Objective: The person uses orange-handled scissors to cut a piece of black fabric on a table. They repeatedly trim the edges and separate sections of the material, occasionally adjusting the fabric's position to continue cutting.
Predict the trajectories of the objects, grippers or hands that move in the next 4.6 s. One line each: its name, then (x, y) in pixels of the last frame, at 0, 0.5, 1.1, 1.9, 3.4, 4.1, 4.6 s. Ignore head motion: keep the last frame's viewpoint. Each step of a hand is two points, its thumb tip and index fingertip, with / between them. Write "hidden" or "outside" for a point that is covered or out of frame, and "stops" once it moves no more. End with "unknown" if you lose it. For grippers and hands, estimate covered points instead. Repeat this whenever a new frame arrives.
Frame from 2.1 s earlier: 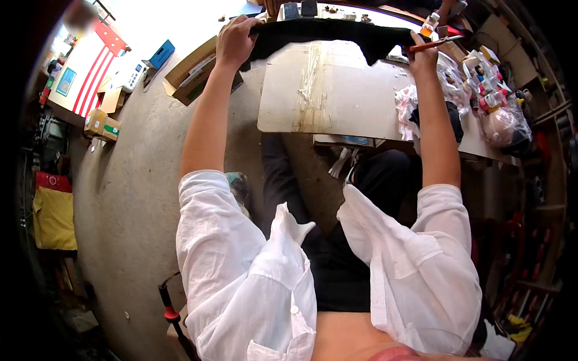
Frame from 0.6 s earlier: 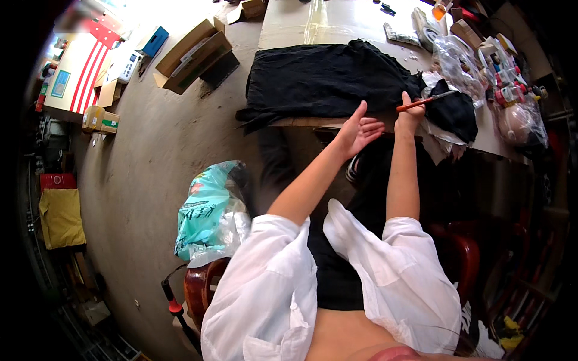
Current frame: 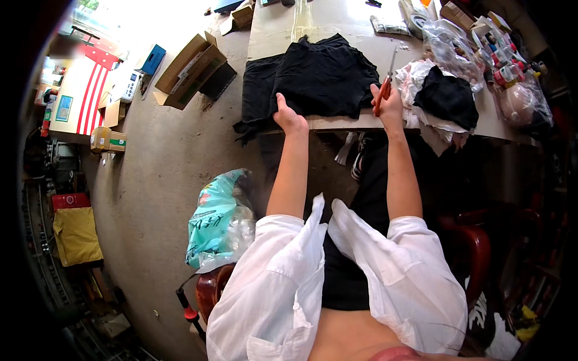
orange-handled scissors: (387, 83) (383, 90) (325, 158) (324, 136) (341, 116) (337, 126) (339, 117)
left hand: (278, 92)/(280, 88) (291, 91)/(293, 89) (304, 101)/(301, 103) (313, 103)/(311, 108) (331, 100)/(332, 104) stops
right hand: (371, 85)/(378, 94) (383, 85)/(372, 97) (319, 160)/(314, 168) (320, 135)/(312, 148) (344, 115)/(336, 133) (332, 129)/(336, 143) (337, 115)/(332, 135)

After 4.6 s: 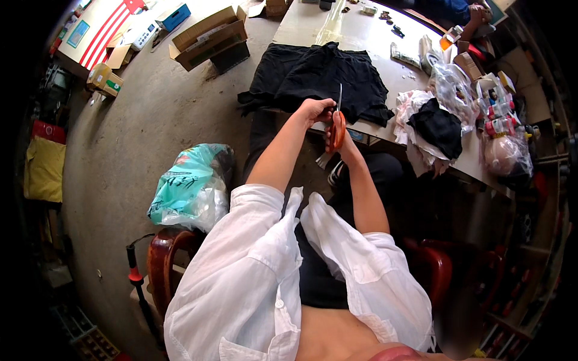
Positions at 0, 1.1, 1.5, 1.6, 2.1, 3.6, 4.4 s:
orange-handled scissors: (339, 116) (345, 115) (350, 114) (349, 114) (343, 116) (354, 103) (358, 96)
left hand: (334, 102)/(332, 107) (335, 99)/(338, 104) (341, 98)/(346, 104) (340, 95)/(345, 102) (332, 94)/(345, 100) (336, 109)/(345, 116) (339, 119)/(346, 119)
right hand: (339, 113)/(327, 131) (344, 108)/(338, 121) (350, 105)/(345, 127) (349, 107)/(345, 128) (342, 108)/(335, 129) (359, 93)/(348, 116) (365, 81)/(353, 104)

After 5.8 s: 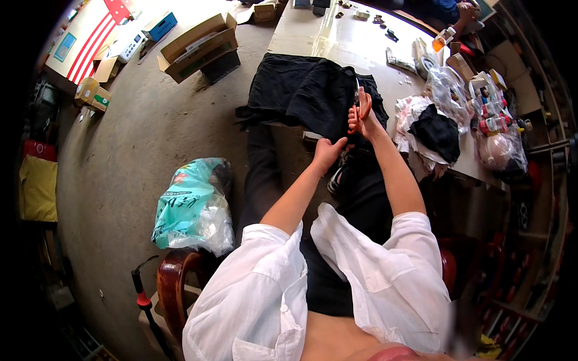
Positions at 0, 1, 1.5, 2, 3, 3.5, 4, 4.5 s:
orange-handled scissors: (359, 101) (354, 99) (355, 89) (360, 90) (361, 85) (361, 79) (367, 73) (362, 74)
left hand: (345, 139)/(347, 142) (321, 103)/(330, 105) (327, 115)/(334, 114) (335, 113)/(338, 108) (339, 121)/(345, 128) (340, 124)/(347, 128) (340, 124)/(345, 131) (339, 124)/(345, 133)
right hand: (363, 89)/(353, 111) (361, 86)/(342, 111) (359, 77)/(351, 101) (364, 74)/(353, 99) (355, 76)/(359, 95) (356, 69)/(360, 89) (370, 59)/(363, 82) (359, 58)/(358, 77)

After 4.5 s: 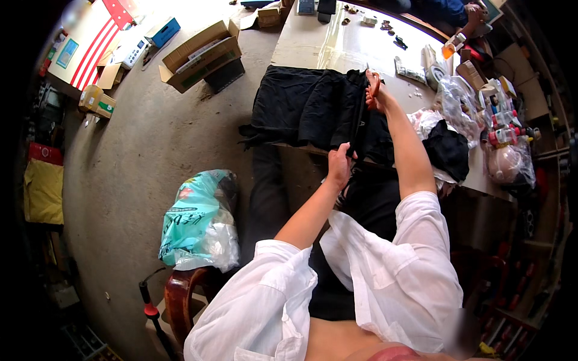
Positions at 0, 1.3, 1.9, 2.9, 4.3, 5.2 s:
orange-handled scissors: (370, 87) (392, 111) (424, 101) (479, 208) (437, 147) (387, 116)
large black fabric: (307, 107) (319, 110) (313, 104) (332, 115) (333, 115) (328, 108)
smaller black fabric piece: (377, 137) (380, 142) (408, 141) (460, 229) (439, 149) (439, 149)
left hand: (347, 142)/(353, 152) (342, 136)/(346, 138) (333, 124)/(337, 126) (452, 219)/(453, 211) (344, 140)/(344, 126) (340, 115)/(336, 112)
right hand: (368, 69)/(367, 89) (384, 119)/(400, 120) (411, 116)/(423, 119) (469, 231)/(478, 217) (437, 132)/(435, 138) (379, 113)/(376, 118)

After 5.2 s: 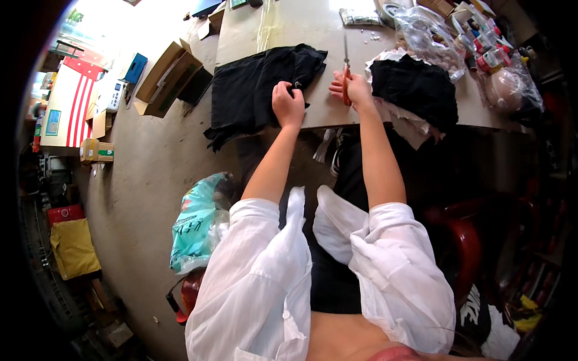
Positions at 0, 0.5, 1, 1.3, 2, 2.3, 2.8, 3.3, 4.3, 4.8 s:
orange-handled scissors: (346, 72) (366, 40) (342, 62) (336, 70) (343, 97) (339, 100) (351, 86) (366, 78) (344, 111) (341, 122)
large black fabric: (262, 89) (262, 84) (255, 91) (256, 91) (257, 93) (259, 92) (260, 89) (275, 90) stops
left hand: (293, 89)/(289, 87) (295, 93)/(291, 91) (294, 92)/(290, 88) (297, 89)/(293, 87) (296, 88)/(292, 85) (297, 88)/(293, 85) (303, 79)/(300, 78) (314, 99)/(308, 84) (288, 125)/(291, 122) (283, 105)/(283, 109)
right hand: (334, 71)/(335, 79) (354, 45)/(361, 49) (328, 77)/(347, 74) (330, 85)/(349, 74) (339, 114)/(354, 108) (328, 119)/(352, 107) (343, 82)/(345, 94) (360, 75)/(356, 86) (352, 104)/(333, 118) (342, 118)/(330, 132)

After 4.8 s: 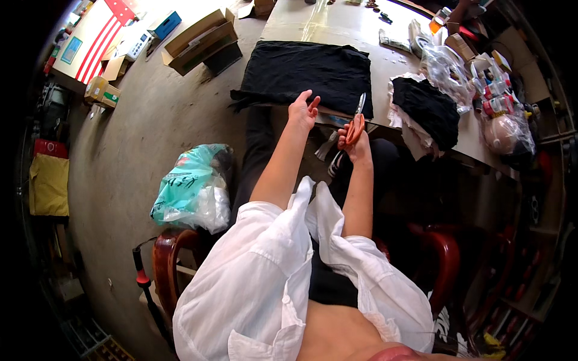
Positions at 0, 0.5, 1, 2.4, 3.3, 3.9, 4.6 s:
orange-handled scissors: (358, 119) (326, 146) (324, 125) (329, 118) (313, 118) (316, 120) (316, 112)
left hand: (311, 90)/(309, 95) (316, 96)/(311, 102) (319, 98)/(312, 107) (324, 96)/(321, 103) (311, 98)/(309, 105) (312, 99)/(306, 104) (310, 94)/(313, 100)
right hand: (360, 115)/(346, 125) (324, 147)/(317, 156) (321, 122)/(312, 138) (323, 112)/(321, 130) (303, 118)/(310, 143) (310, 117)/(310, 137) (312, 109)/(308, 128)

